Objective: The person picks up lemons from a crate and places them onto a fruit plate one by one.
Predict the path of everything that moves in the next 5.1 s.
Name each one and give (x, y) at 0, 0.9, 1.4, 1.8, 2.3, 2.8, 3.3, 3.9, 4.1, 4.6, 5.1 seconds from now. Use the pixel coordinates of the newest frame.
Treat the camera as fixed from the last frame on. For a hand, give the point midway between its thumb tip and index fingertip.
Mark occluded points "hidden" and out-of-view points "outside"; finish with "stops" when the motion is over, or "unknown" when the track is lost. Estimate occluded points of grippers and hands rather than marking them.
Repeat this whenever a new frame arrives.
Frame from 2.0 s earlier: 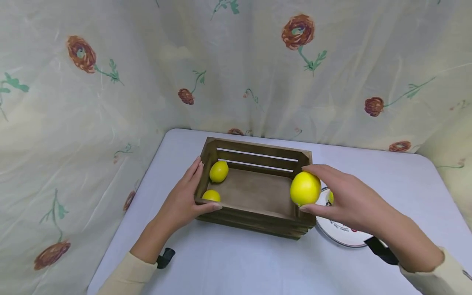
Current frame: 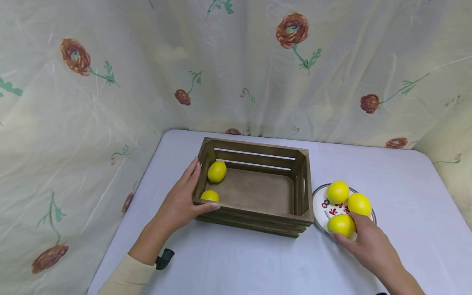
yellow lemon: (341, 226) (337, 223) (336, 220) (336, 217) (335, 215) (335, 213) (329, 211) stops
right hand: (338, 219) (337, 217) (335, 214) (335, 213) (335, 212) (336, 209) (330, 192) (307, 170) (291, 163) (246, 170) (227, 181)

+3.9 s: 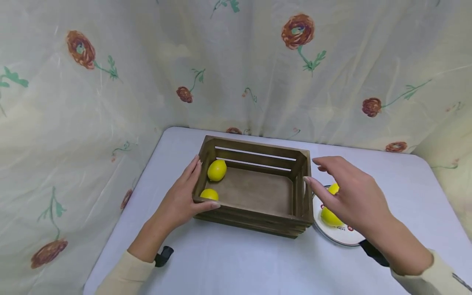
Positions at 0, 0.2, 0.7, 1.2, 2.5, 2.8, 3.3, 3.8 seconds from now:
right hand: (309, 170) (294, 164) (248, 170) (228, 180) (215, 192) stops

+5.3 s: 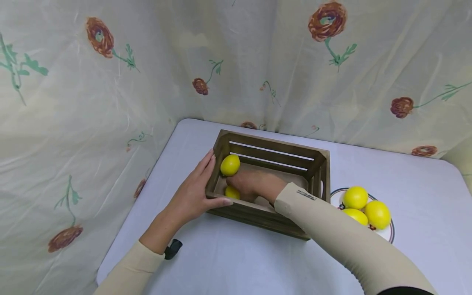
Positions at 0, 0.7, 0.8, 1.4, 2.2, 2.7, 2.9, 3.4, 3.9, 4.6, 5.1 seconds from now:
yellow lemon: (232, 193) (240, 186) (243, 181) (264, 164) (327, 179) (366, 200) (372, 215) (383, 237) (381, 243) (378, 242) (376, 240)
right hand: (244, 193) (247, 185) (250, 180) (266, 165) (320, 179) (355, 197) (363, 208) (375, 226) (373, 233) (370, 234) (369, 231)

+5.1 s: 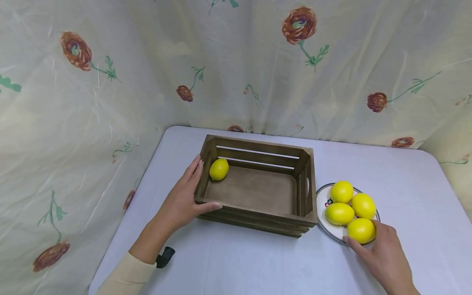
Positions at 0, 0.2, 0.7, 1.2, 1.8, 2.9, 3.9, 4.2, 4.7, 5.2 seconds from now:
yellow lemon: (361, 230) (360, 230) (359, 229) (360, 228) (351, 225) stops
right hand: (356, 223) (356, 223) (356, 224) (357, 224) (359, 198) (262, 166) (219, 171) stops

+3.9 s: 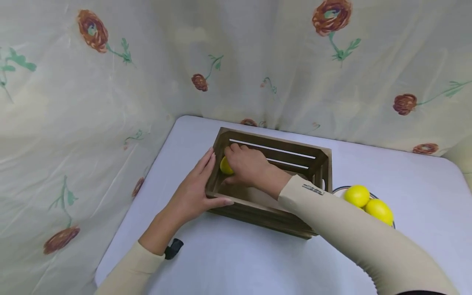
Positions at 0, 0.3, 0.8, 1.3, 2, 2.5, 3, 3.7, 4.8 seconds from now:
yellow lemon: (227, 166) (226, 166) (226, 167) (228, 171) (229, 177) (232, 179) (236, 177) (283, 164) (344, 193)
right hand: (231, 166) (231, 166) (231, 167) (234, 165) (234, 175) (238, 178) (240, 174) (278, 165) (337, 189)

